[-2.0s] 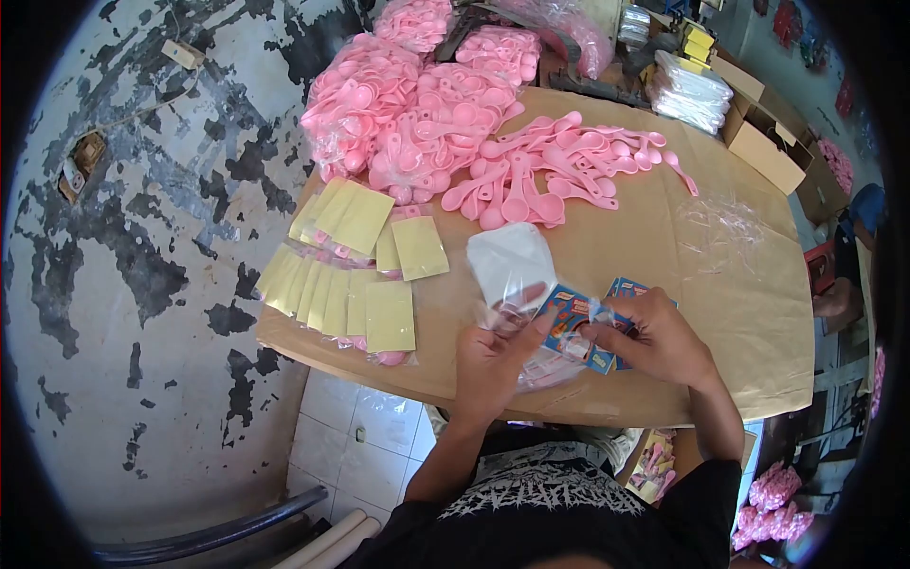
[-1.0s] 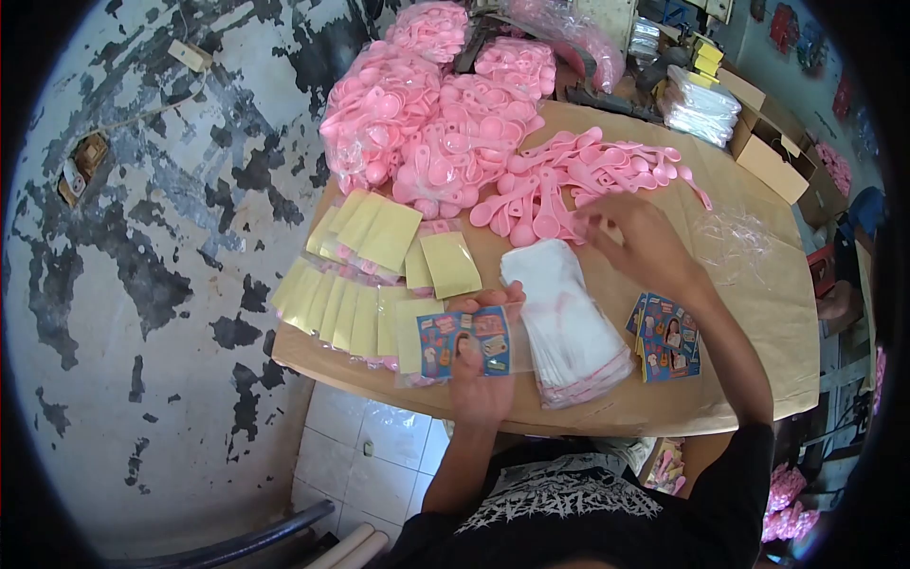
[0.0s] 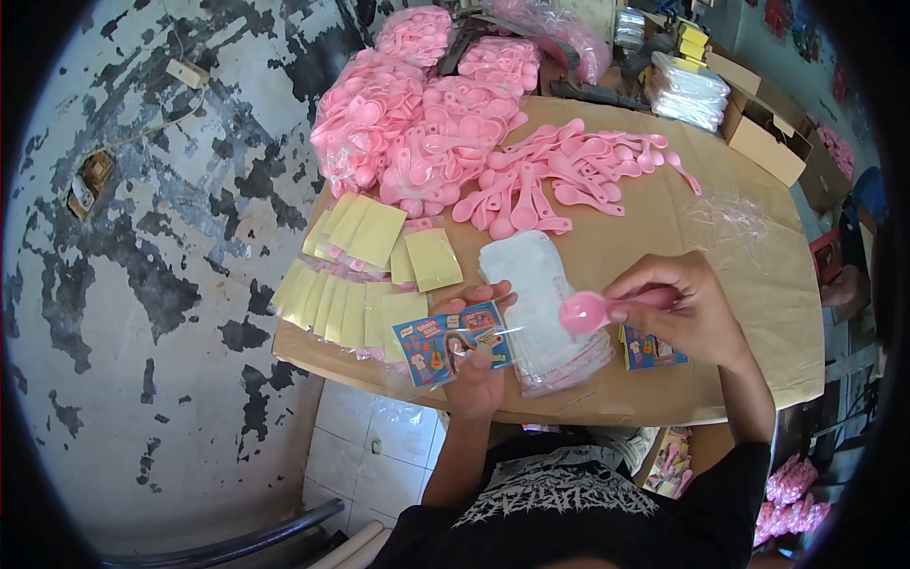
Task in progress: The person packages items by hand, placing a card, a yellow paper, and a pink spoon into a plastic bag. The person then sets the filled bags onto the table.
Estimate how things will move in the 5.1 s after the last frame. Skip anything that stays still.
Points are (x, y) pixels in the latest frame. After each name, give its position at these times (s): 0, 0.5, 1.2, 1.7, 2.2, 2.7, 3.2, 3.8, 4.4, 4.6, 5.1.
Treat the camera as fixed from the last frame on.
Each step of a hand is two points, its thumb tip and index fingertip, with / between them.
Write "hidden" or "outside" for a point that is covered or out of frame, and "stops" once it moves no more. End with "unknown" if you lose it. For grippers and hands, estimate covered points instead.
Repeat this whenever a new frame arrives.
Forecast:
blue picture card with yellow back: (452, 343) (635, 222) (634, 306) (630, 348) (625, 353) (616, 381) (603, 365) (620, 353) (633, 358) (633, 361) (644, 349)
clear plastic bag: (462, 343) (644, 226) (629, 311) (622, 333) (619, 341) (617, 361) (599, 349) (615, 341) (631, 345) (632, 350) (643, 340)
pink plastic spoon: (611, 307) (681, 250) (637, 304) (612, 331) (611, 338) (609, 345) hidden hidden (623, 332) (627, 327) (634, 316)
left hand: (486, 361)/(452, 298) (479, 351)/(452, 266) (631, 335)/(619, 283) (582, 305)/(594, 282) (593, 308)/(597, 277) (586, 327)/(597, 306) (572, 317)/(586, 299) (588, 310)/(602, 312) (605, 315)/(615, 317) (602, 319)/(613, 316) (620, 300)/(629, 281)
right hand: (625, 300)/(603, 287) (693, 242)/(688, 234) (652, 261)/(655, 254) (623, 270)/(617, 244) (609, 294)/(609, 277) (627, 290)/(620, 281) (739, 246)/(741, 239) (740, 277)/(734, 269) (797, 269)/(792, 244) (781, 278)/(777, 254) (660, 341)/(656, 313)

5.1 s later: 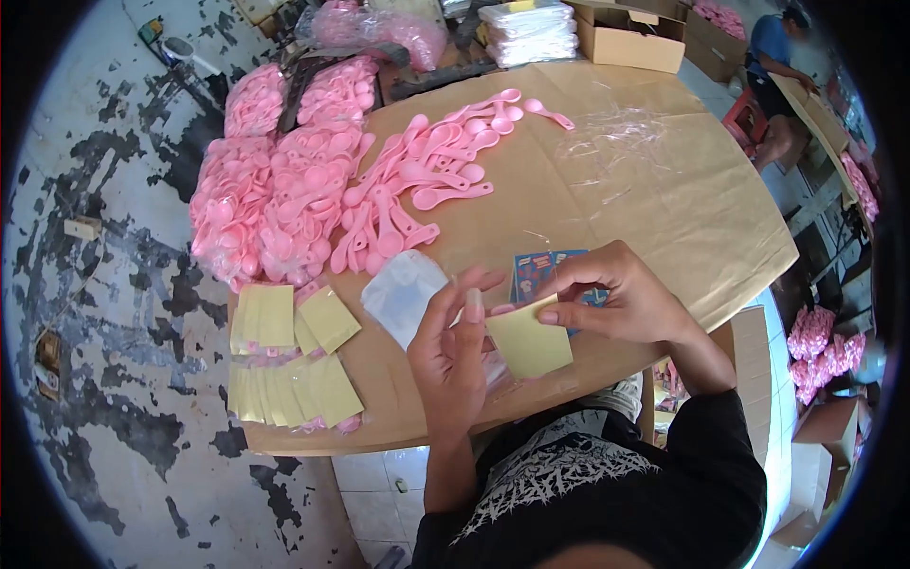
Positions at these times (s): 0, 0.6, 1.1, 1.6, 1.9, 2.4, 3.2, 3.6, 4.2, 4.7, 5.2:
blue picture card with yellow back: (530, 339) (518, 336) (535, 336) (534, 336) (520, 329) (322, 337) (251, 313) (269, 312) (290, 309) (289, 321) (289, 321)
clear plastic bag: (525, 330) (517, 316) (535, 336) (535, 338) (520, 332) (322, 340) (251, 313) (269, 312) (291, 312) (290, 324) (290, 324)
pink plastic spoon: (503, 310) hidden hidden hidden hidden (340, 384) hidden hidden hidden hidden hidden
clear plastic bag: hidden hidden hidden hidden hidden hidden hidden hidden hidden (431, 328) (467, 350)
left hand: (476, 304)/(485, 276) (483, 303)/(491, 280) (486, 314)/(504, 300) (481, 316)/(492, 320) (512, 337)/(481, 323) (305, 348)/(262, 320) (223, 324)/(207, 302) (272, 325)/(266, 323) (311, 341)/(294, 320) (437, 383)/(435, 357) (475, 394)/(462, 339)
right hand: (547, 322)/(531, 294) (530, 296)/(511, 289) (551, 289)/(528, 285) (574, 304)/(553, 314) (571, 277)/(551, 266) (542, 301)/(527, 289) (573, 277)/(557, 265) (571, 278)/(558, 268) (501, 297)/(498, 285) (457, 309)/(474, 301) (497, 299)/(484, 294)

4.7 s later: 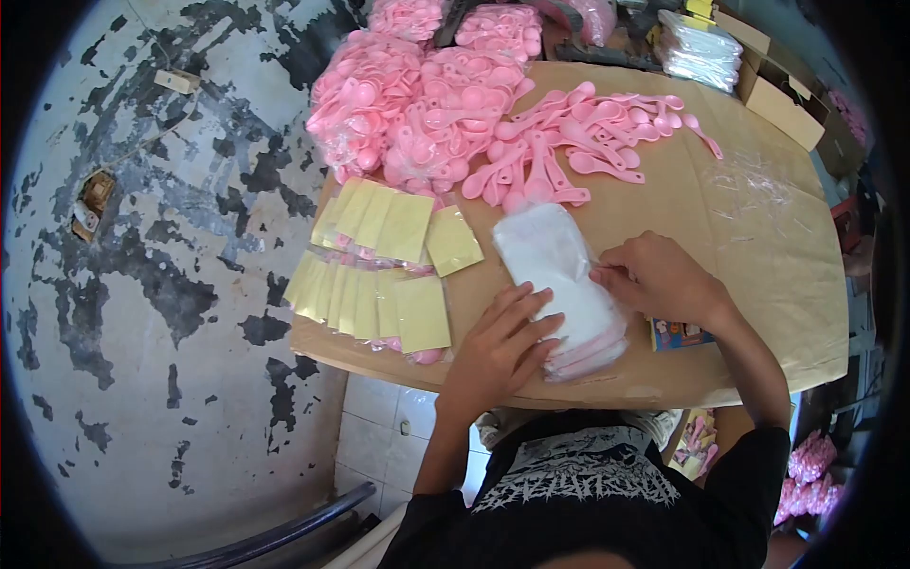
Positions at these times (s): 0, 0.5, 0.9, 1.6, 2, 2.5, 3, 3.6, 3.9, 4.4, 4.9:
blue picture card with yellow back: (678, 333) (678, 333) (680, 281) (654, 270) (636, 286) (601, 321) (500, 369) (436, 316) (432, 317) (481, 328) (494, 331)
clear plastic bag: (564, 289) (619, 323) (541, 278) (501, 304) (516, 301) (594, 309) (537, 360) (443, 313) (457, 311) (512, 329) (521, 330)
pink plastic spoon: (604, 168) (604, 168) (604, 168) (604, 168) (604, 168) (604, 168) (604, 168) (625, 179) (628, 263) (598, 332) (596, 334)
left hand: (546, 346)/(559, 319) (613, 369)/(611, 311) (574, 282)/(584, 252) (566, 279)/(554, 275) (576, 277)/(558, 252) (612, 319)/(606, 254) (582, 390)/(572, 329) (511, 333)/(471, 259) (483, 342)/(460, 257) (529, 349)/(527, 272) (578, 361)/(551, 272)
right hand: (600, 280)/(613, 279) (665, 285)/(655, 276) (696, 286)/(694, 271) (669, 279)/(660, 282) (643, 301)/(636, 297) (621, 329)/(613, 316) (605, 318)/(597, 310) (625, 199)/(626, 198) (642, 279)/(630, 258) (605, 352)/(605, 304) (621, 339)/(626, 320)

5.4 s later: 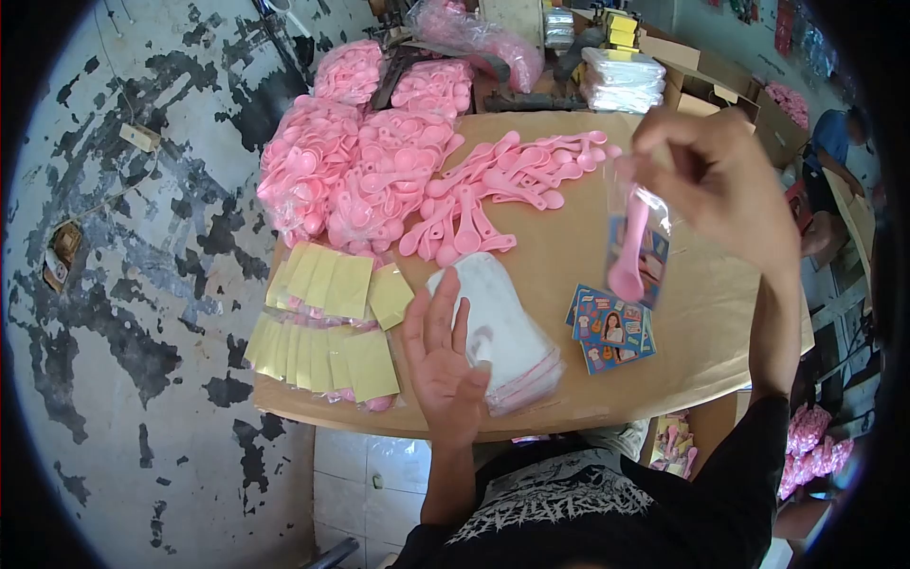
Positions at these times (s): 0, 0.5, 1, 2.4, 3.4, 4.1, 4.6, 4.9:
blue picture card with yellow back: (637, 260) (566, 348) (562, 373) (593, 362) (593, 355) (598, 362) (576, 363) (543, 369)
clear plastic bag: (637, 235) (557, 323) (558, 341) (591, 331) (592, 344) (599, 356) (575, 355) (535, 371)
pink plastic spoon: (631, 253) (556, 308) (578, 333) (613, 318) (602, 318) (615, 321) (575, 319) (500, 359)
left hand: (492, 370)/(422, 284) (580, 327)/(574, 286) (528, 318)/(538, 288) (557, 303)/(568, 265) (568, 330)/(578, 305) (573, 343)/(573, 341) (565, 365)/(537, 345) (511, 375)/(508, 343)
right hand: (628, 177)/(650, 176) (563, 237)/(549, 206) (577, 289)/(568, 268) (650, 296)/(638, 276) (615, 320)/(603, 311) (633, 326)/(624, 330) (592, 357)/(591, 331) (560, 352)/(559, 338)

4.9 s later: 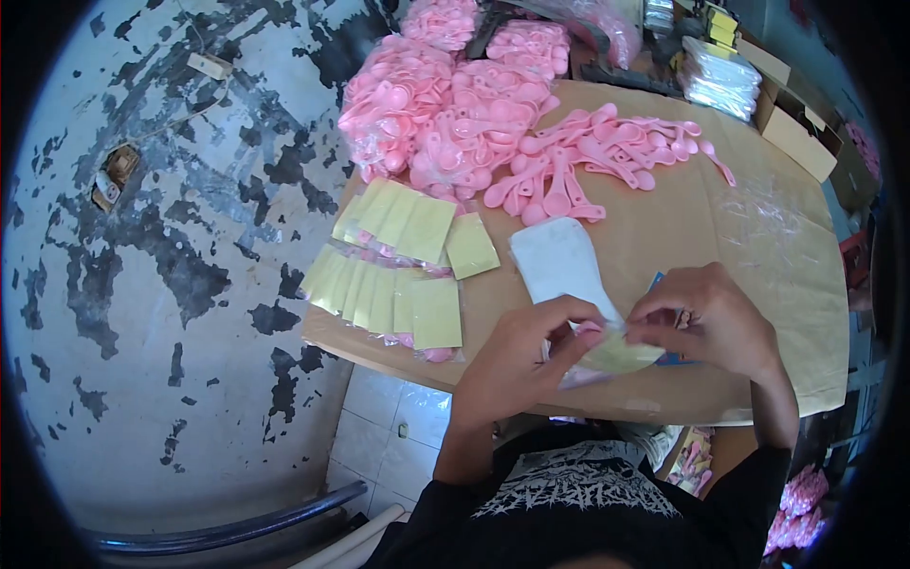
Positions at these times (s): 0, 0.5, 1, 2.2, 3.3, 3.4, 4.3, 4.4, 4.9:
blue picture card with yellow back: (621, 351) (459, 223) stops
clear plastic bag: (614, 351) (456, 227) (464, 228) (458, 233) stops
pink plastic spoon: (589, 331) hidden hidden (435, 264) stops
clear plastic bag: hidden hidden hidden (578, 312) (435, 180) hidden hidden hidden hidden
clear plastic bag: hidden hidden hidden hidden hidden hidden (518, 299) (488, 293) (495, 297)
blue picture card with yellow back: (682, 329) (682, 329) (682, 329) (682, 329) (682, 329) (682, 329) (682, 308) (681, 305) (627, 296)
left hand: (587, 351)/(592, 316) (445, 242)/(434, 227) (472, 261)/(461, 227) (563, 329)/(571, 287) (422, 260)/(421, 246) (413, 252)/(418, 240) (547, 292)/(532, 257) (552, 295)/(541, 264) (553, 292)/(550, 259)
right hand: (643, 336)/(645, 323) (718, 257)/(719, 258) (657, 276)/(660, 267) (600, 289)/(596, 291) (461, 181)/(458, 177) (535, 164)/(530, 158) (696, 302)/(695, 290) (699, 286)/(696, 272) (634, 300)/(624, 288)

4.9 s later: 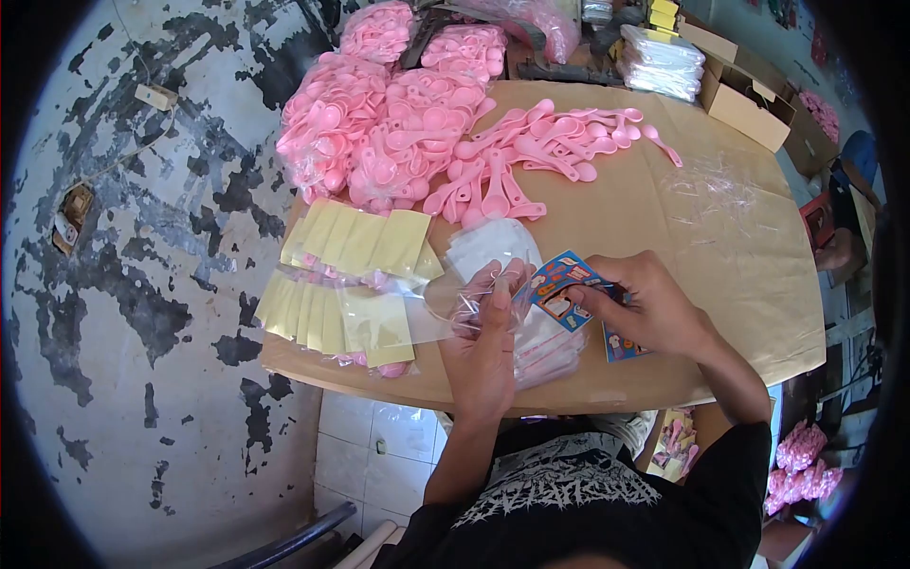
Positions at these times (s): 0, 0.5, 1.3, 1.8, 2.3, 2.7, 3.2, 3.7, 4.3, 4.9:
clear plastic bag: (434, 307) (442, 314) (496, 305) (527, 364) (466, 333) (452, 323) (437, 322) (494, 318) (567, 321) (603, 326)
blue picture card with yellow back: (572, 290) (566, 288) (533, 313) (481, 370) (409, 341) (422, 330) (412, 327) (476, 322) (587, 346) (618, 346)
pink plastic spoon: hidden hidden hidden hidden hidden hidden (600, 204) (515, 317) (554, 319) (603, 318)
stack of blue picture cards: (624, 341) (624, 341) (624, 341) (624, 341) (623, 306) (632, 297) stops
left hand: (491, 296)/(487, 262) (484, 294)/(484, 262) (559, 315)/(549, 271) (544, 372)/(537, 317) (474, 363)/(435, 306) (462, 346)/(434, 291) (439, 331)/(417, 277) (474, 342)/(462, 270) (579, 341)/(582, 302) (574, 291)/(571, 262)
right hand: (577, 294)/(566, 284) (577, 300)/(568, 289) (572, 318)/(556, 301) (537, 364)/(543, 343) (635, 356)/(603, 283) (577, 217)/(575, 176) (628, 208)/(620, 207) (579, 299)/(569, 297) (573, 251)/(563, 210) (610, 285)/(603, 264)

